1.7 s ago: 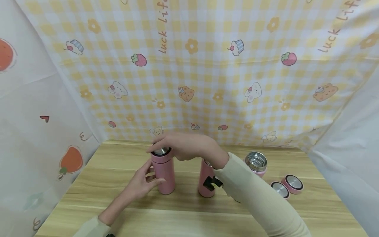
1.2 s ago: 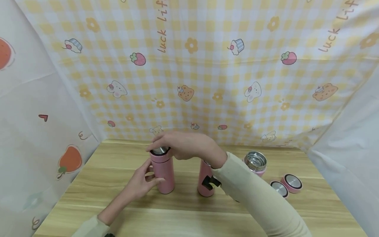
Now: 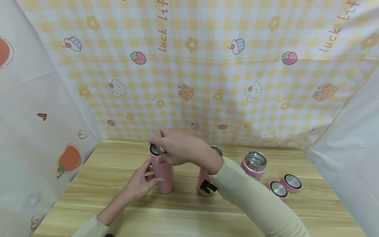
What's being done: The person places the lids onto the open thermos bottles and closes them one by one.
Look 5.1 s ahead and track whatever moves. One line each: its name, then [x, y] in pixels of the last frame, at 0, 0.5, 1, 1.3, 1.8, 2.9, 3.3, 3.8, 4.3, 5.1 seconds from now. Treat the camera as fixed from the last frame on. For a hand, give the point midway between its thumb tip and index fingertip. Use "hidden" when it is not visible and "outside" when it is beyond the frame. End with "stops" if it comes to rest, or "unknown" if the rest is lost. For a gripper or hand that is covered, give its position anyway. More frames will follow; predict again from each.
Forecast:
left hand: [159, 169] [160, 169] [160, 169] [160, 169] [160, 168] [157, 170] [146, 180] [149, 218] [185, 202] [199, 174]
right hand: [151, 157] [150, 155] [155, 155] [154, 155] [156, 153] [159, 151] [195, 139] [251, 145] [274, 162] [279, 186]

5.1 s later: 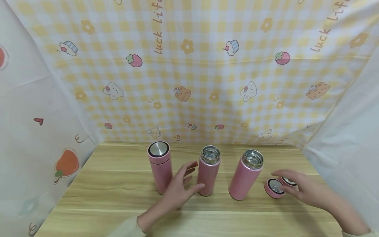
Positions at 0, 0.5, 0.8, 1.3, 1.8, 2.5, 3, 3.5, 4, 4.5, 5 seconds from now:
pink thermos lid with steel top: [274, 188] [274, 188] [273, 187] [274, 188] [275, 189] [273, 196] [268, 203] [261, 211] [254, 220] [248, 218] [240, 208]
left hand: [198, 174] [204, 170] stops
right hand: [276, 183] [273, 190] [272, 191] [271, 190] [270, 189] [268, 196] [263, 204] [257, 214] [251, 220] [244, 219] [238, 209]

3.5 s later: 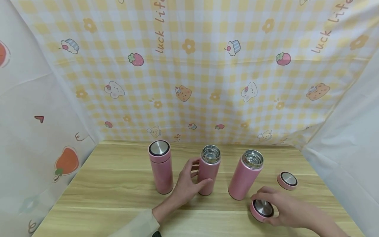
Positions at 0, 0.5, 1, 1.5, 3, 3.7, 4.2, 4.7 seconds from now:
pink thermos lid with steel top: [262, 210] [255, 215] [249, 213] [244, 203] [214, 151] [211, 152] stops
right hand: [257, 213] [250, 220] [244, 218] [238, 208] [208, 153] [204, 155] stops

